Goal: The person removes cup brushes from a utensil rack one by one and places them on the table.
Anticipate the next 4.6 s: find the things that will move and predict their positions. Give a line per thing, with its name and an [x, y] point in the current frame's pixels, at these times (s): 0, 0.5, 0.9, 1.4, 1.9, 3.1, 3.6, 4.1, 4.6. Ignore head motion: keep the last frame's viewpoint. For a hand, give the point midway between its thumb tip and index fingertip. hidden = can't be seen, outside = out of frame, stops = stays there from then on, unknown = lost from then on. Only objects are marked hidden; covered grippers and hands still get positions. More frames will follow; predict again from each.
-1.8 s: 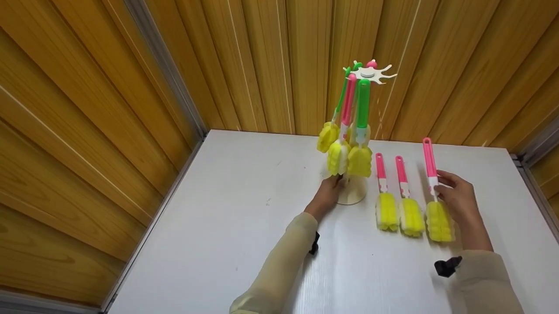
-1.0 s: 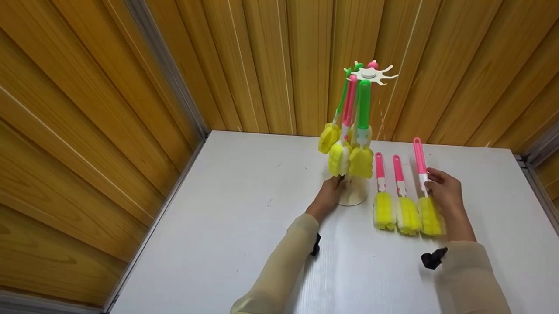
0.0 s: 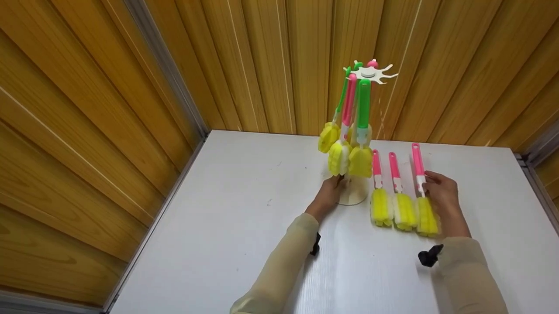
right hand: [430, 180] [425, 182] [424, 184] [423, 185] [422, 184] [391, 151] [377, 144] [367, 140] [365, 139]

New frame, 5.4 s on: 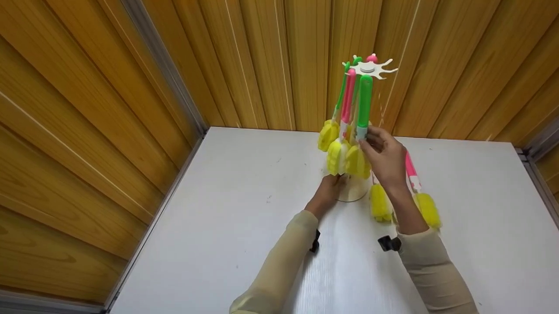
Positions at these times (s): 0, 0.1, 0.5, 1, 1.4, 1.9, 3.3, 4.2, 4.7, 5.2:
green-handled cup brush with yellow sponge: [362, 127] [363, 127] [367, 129] [372, 131] [376, 134] [383, 137] [423, 148] [450, 153] [458, 159] [460, 165]
right hand: [366, 136] [367, 136] [371, 139] [376, 141] [379, 143] [386, 146] [428, 155] [458, 157] [466, 162] [468, 167]

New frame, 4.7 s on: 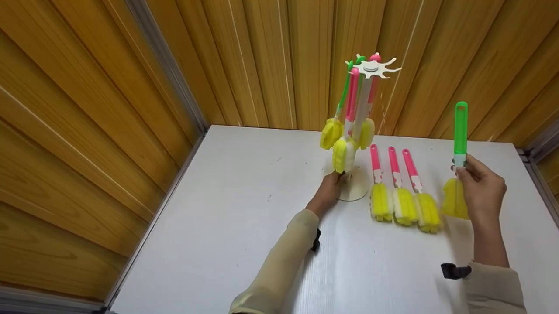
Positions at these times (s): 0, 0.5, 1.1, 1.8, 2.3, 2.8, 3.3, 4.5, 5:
green-handled cup brush with yellow sponge: [459, 159] [461, 165] [458, 168] [446, 176] [447, 177] [448, 182] [444, 186] [440, 189] [440, 190]
right hand: [468, 162] [470, 167] [468, 168] [454, 172] [455, 173] [456, 179] [452, 184] [447, 185] [447, 186]

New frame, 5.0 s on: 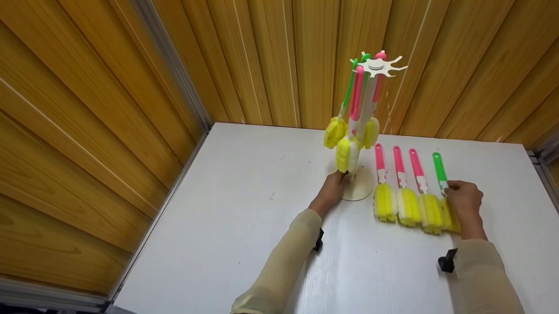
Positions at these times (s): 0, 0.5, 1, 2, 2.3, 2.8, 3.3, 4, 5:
pink-handled cup brush with yellow sponge: [354, 120] [354, 120] [354, 120] [354, 120] [354, 120] [355, 120] [353, 121] [347, 124] [344, 129]
left hand: [356, 176] [356, 174] [356, 172] [334, 143] [348, 133] [360, 124] [358, 128] [351, 134] [348, 138]
right hand: [453, 187] [444, 182] [388, 171] [353, 174] stops

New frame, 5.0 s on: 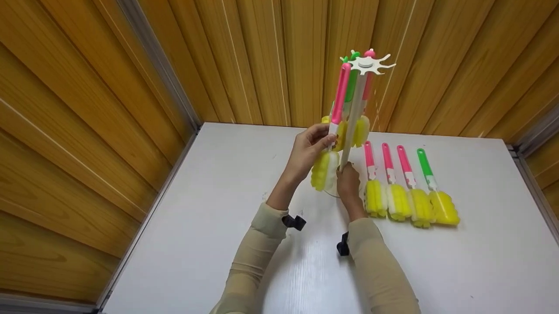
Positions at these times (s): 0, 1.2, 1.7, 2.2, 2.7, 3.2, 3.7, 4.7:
pink-handled cup brush with yellow sponge: [335, 126] [311, 145] [308, 155] [304, 160] [305, 163] [306, 164] [311, 165] [313, 172]
left hand: [340, 135] [317, 151] [313, 159] [309, 165] [308, 166] [309, 166] [314, 165] [316, 171]

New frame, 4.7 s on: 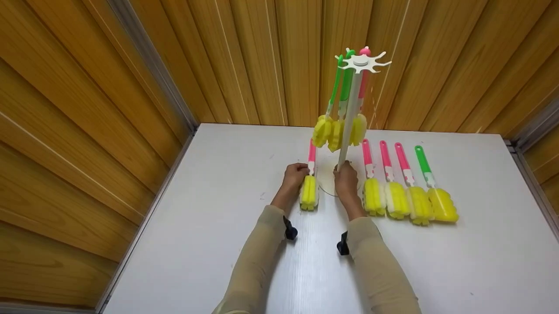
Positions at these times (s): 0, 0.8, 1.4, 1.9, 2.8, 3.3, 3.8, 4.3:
left hand: [313, 171] [314, 171] [314, 170] [315, 170] [321, 117] [338, 108] [337, 110] [336, 113]

